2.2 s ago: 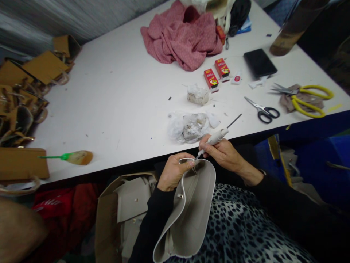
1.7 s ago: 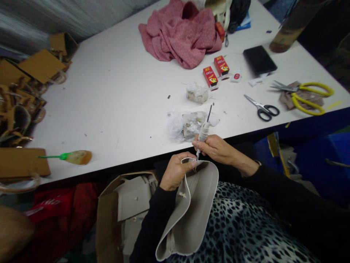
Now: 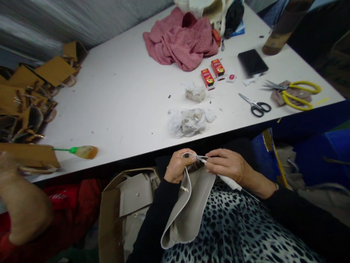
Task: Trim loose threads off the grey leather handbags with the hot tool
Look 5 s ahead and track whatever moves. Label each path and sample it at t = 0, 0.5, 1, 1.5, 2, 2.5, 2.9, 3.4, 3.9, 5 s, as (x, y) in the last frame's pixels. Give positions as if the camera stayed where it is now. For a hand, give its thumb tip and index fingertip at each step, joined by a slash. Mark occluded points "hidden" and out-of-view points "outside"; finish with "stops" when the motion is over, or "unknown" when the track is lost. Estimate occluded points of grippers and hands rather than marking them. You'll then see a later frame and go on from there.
white hot trimming tool: (229, 180) (249, 165) (235, 167) (210, 162) (212, 164) (207, 164) (207, 163) (216, 165) (242, 181) outside
grey leather handbag: (190, 202) (189, 203) (190, 204) (188, 207) (188, 208) (188, 211) (187, 211) (186, 207) (204, 202) (336, 198)
left hand: (199, 159)/(195, 156) (199, 158)/(195, 157) (201, 161)/(198, 160) (201, 164)/(200, 161) (199, 163)/(200, 161) (200, 165)/(200, 165) (198, 163)/(202, 166) (176, 154)/(180, 152) (190, 161)/(189, 161) (194, 173)/(197, 173)
right hand: (209, 170)/(204, 169) (229, 155)/(223, 149) (219, 157)/(215, 155) (197, 166)/(201, 159) (198, 165)/(201, 161) (199, 169)/(201, 162) (197, 165)/(201, 163) (202, 165)/(205, 165) (223, 177)/(227, 176) outside

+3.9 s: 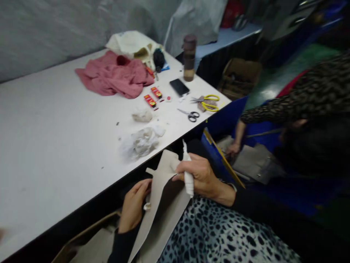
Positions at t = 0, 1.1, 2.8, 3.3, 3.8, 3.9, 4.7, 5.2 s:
white hot trimming tool: (188, 175) (264, 139) hidden hidden hidden (155, 204) (144, 198) (143, 200)
grey leather handbag: (161, 212) (240, 160) hidden hidden hidden hidden hidden hidden
grey leather handbag: (101, 247) (101, 247) hidden outside outside outside outside outside
left hand: (151, 179)/(153, 180) (159, 189)/(164, 189) unknown
right hand: (173, 179)/(178, 177) (249, 137)/(250, 136) unknown

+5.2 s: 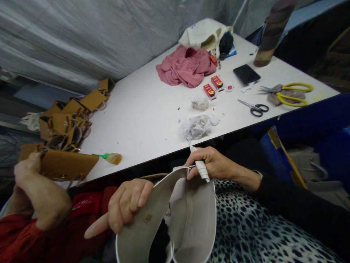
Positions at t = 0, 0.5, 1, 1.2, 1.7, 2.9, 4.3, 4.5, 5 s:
white hot trimming tool: (201, 167) (201, 164) (205, 152) (215, 144) (221, 123) (214, 123) (211, 121) (204, 124) (208, 128)
grey leather handbag: (170, 218) (181, 203) (185, 190) (185, 183) (193, 174) (197, 176) (193, 176) stops
left hand: (79, 258)/(117, 227) (176, 173)/(191, 162) (196, 155)/(193, 156) (190, 153)/(191, 154) (190, 144)/(192, 146) (197, 146)/(199, 146) (189, 146)/(189, 149) (190, 146)/(189, 149) (192, 147)/(192, 150)
right hand: (185, 179)/(188, 173) (190, 165)/(194, 164) (193, 153)/(194, 154) (202, 142)/(197, 139) (205, 123)/(207, 123) (202, 128)/(203, 134) (198, 122)/(200, 125) (194, 124)/(200, 127) (196, 134)/(198, 139)

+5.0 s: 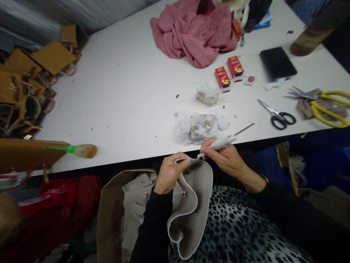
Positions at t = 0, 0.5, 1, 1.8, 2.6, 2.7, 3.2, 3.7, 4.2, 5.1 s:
white hot trimming tool: (220, 143) (216, 144) (223, 182) (252, 188) (259, 203) (264, 210) (228, 195) (182, 177) (190, 181) (196, 190)
grey leather handbag: (190, 207) (191, 207) (191, 209) (195, 208) (181, 231) (166, 232) (148, 203) (155, 212) (160, 207) (161, 207)
left hand: (191, 161)/(190, 162) (192, 161)/(190, 161) (192, 163)/(189, 162) (198, 162)/(195, 161) (169, 174)/(165, 176) (125, 185)/(118, 186) (123, 232)/(122, 233) (135, 241)/(139, 243) (132, 232)/(133, 233) (141, 222)/(141, 221)
right hand: (202, 149)/(202, 155) (197, 150)/(198, 154) (200, 173)/(202, 173) (228, 173)/(221, 160) (237, 185)/(230, 182) (239, 190)/(232, 187) (210, 190)/(208, 182) (169, 180)/(173, 166) (184, 179)/(185, 180) (183, 190)/(187, 184)

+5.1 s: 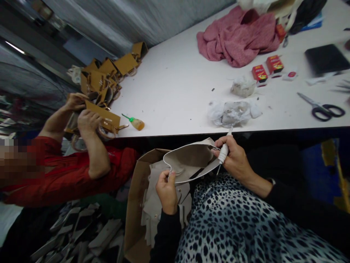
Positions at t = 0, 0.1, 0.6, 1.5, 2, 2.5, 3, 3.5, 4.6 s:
white hot trimming tool: (224, 151) (222, 152) (224, 149) (218, 152) (220, 139) (284, 120) (269, 111) (257, 112) (264, 114)
grey leather handbag: (191, 162) (189, 163) (192, 162) (193, 174) (196, 169) (206, 166) (216, 164) (221, 164) (231, 168)
left hand: (173, 172)/(173, 174) (173, 173)/(172, 177) (170, 174)/(170, 180) (200, 160)/(209, 142) (205, 137)/(206, 132) unknown
right hand: (213, 150)/(217, 146) (212, 152)/(216, 148) (214, 147)/(217, 144) (206, 149)/(205, 148) (210, 133)/(210, 132) (273, 108)/(257, 105) (248, 108)/(247, 111) (239, 110)/(240, 112) (247, 115)/(244, 128)

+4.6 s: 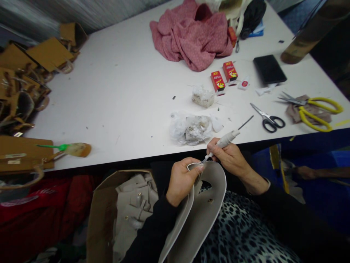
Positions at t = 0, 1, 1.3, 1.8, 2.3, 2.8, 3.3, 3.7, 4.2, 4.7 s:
white hot trimming tool: (225, 141) (230, 133) (224, 132) (211, 130) (214, 138) (208, 137) (223, 165) (244, 185) (234, 186) (214, 193)
grey leather handbag: (197, 213) (190, 205) (185, 204) (185, 207) (188, 210) (190, 212) (189, 215) (189, 221) (191, 235) (197, 259)
left hand: (205, 166)/(203, 167) (192, 161)/(190, 162) (186, 159)/(183, 160) (188, 160)/(185, 160) (193, 163)/(189, 161) (193, 164)/(190, 161) (193, 166)/(190, 164) (192, 168)/(189, 166) (194, 176)/(190, 175) (202, 186)/(203, 187)
right hand: (208, 145)/(207, 155) (209, 131)/(206, 137) (205, 130)/(204, 133) (196, 130)/(199, 133) (198, 142)/(197, 152) (192, 145)/(195, 156) (200, 172)/(200, 170) (209, 181)/(206, 176) (208, 176)/(207, 171) (192, 200)/(205, 188)

